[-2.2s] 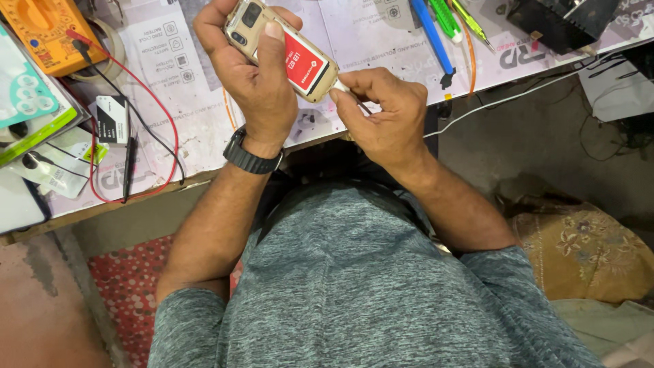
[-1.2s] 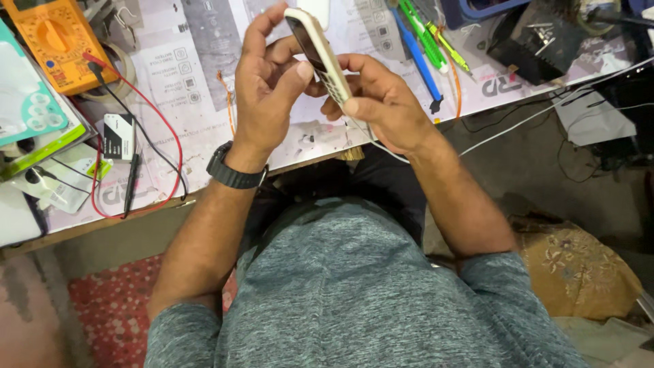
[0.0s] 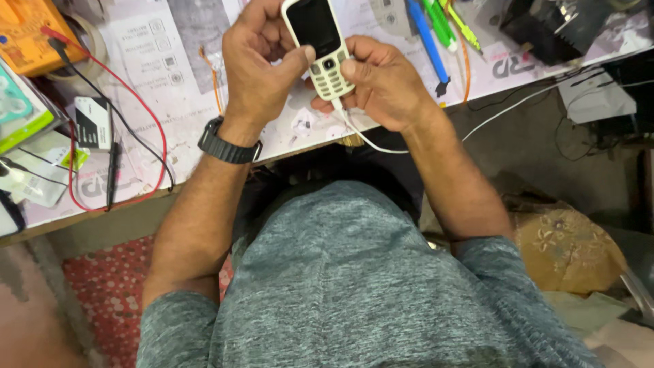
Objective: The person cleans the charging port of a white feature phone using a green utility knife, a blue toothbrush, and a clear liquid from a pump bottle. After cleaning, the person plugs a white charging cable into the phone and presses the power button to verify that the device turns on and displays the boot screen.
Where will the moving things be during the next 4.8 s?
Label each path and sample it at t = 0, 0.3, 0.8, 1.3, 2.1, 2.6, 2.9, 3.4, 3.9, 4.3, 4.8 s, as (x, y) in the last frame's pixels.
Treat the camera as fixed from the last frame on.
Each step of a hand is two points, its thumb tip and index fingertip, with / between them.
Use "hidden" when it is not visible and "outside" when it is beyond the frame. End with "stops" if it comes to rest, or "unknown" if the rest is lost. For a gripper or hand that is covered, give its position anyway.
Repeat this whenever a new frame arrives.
left hand: (309, 46)/(297, 13) (308, 46)/(283, 47) (309, 47)/(297, 19) (311, 50)/(299, 16) (310, 50)/(300, 18) (310, 52)/(300, 20) (311, 53)/(303, 22) (300, 53)/(285, 25) (300, 51)/(282, 21) (306, 52)/(294, 21) (314, 51)/(304, 20)

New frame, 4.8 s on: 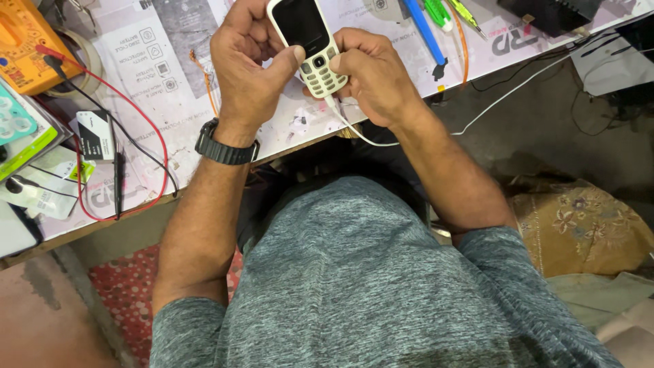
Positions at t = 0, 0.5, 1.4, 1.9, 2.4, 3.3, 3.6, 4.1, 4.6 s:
left hand: (300, 46)/(286, 15) (310, 52)/(299, 9) (305, 55)/(294, 3) (304, 55)/(295, 3) (304, 56)/(295, 3) (305, 59)/(300, 14) stops

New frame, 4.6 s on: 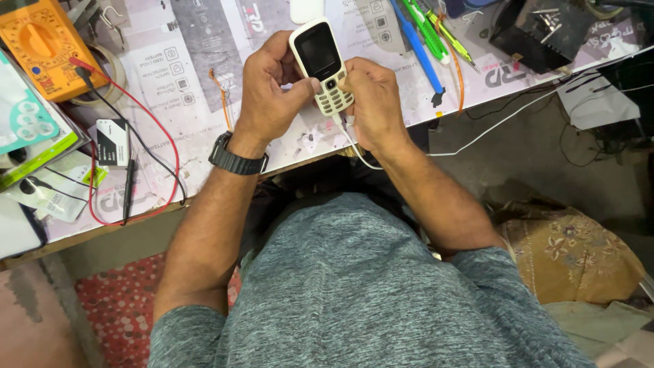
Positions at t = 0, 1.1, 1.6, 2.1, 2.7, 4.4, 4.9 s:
white feature phone: (322, 67) (318, 67) (314, 67) (317, 69) (299, 55) (314, 51) (308, 70)
left hand: (317, 82)/(317, 43) (310, 81)/(312, 45) (313, 71)/(308, 40) (311, 68)/(307, 56) (291, 54)/(283, 34) (312, 59)/(305, 30) (305, 75)/(300, 46)
right hand: (346, 77)/(332, 81) (341, 84)/(327, 84) (335, 89)/(321, 71) (351, 80)/(332, 63) (338, 96)/(348, 55) (584, 152)/(611, 139) unknown

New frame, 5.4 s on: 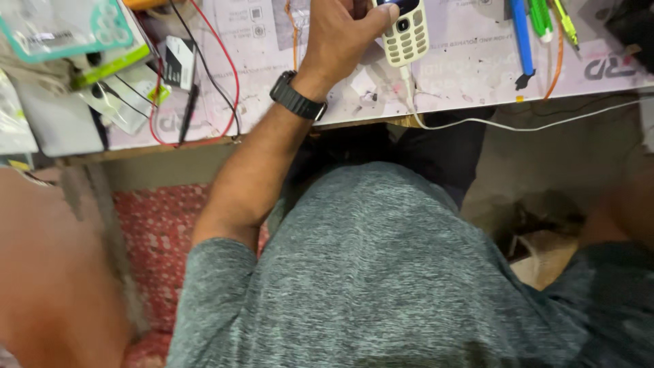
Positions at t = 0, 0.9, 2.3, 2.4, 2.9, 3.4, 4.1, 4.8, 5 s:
white feature phone: (402, 18) (400, 12) (397, 11) outside outside outside outside outside outside
white charging cable: (484, 122) (484, 122) (484, 122) (545, 109) (552, 112) (548, 114) (543, 116) (541, 113) (545, 111)
left hand: (390, 10)/(374, 23) (397, 19)/outside (393, 13)/outside outside outside (381, 1)/outside (385, 1)/outside (389, 7)/outside (388, 3)/outside

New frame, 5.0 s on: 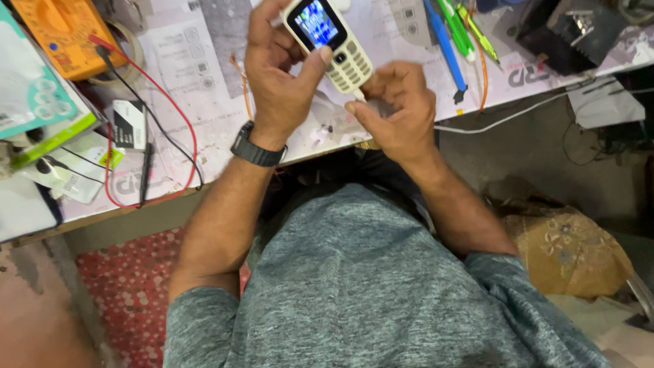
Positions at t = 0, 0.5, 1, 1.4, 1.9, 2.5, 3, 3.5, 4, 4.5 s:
white feature phone: (329, 43) (336, 42) (355, 8) outside outside outside outside outside (346, 1) (347, 17)
white charging cable: (476, 131) (488, 133) (504, 153) (514, 160) (507, 156) (502, 154) (495, 154) (506, 154) (507, 146) (502, 166)
left hand: (326, 47)/(289, 5) (334, 49)/(299, 4) (348, 19)/outside outside outside outside outside outside outside outside
right hand: (350, 105)/(378, 72) (337, 87)/(372, 38) (339, 62)/(393, 17) (349, 48)/(399, 12) (366, 42)/(380, 37) (369, 56)/(377, 49) (361, 57)/(383, 42) (368, 57)/(378, 52) (437, 268)/(432, 260) outside

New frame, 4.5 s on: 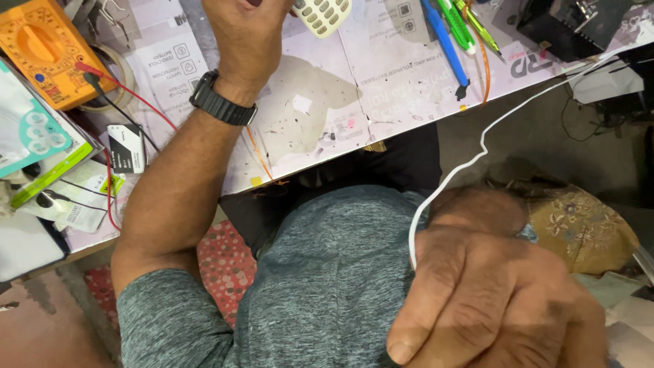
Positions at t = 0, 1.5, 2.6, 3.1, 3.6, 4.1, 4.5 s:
white feature phone: (317, 8) outside outside outside outside outside outside
white charging cable: (484, 151) (483, 125) (483, 133) stops
right hand: outside (329, 26)/(340, 13) (341, 37)/(344, 33) (341, 45)/(357, 10) (337, 53)/(353, 11) (332, 50)/(352, 37) (339, 49)/(348, 44)

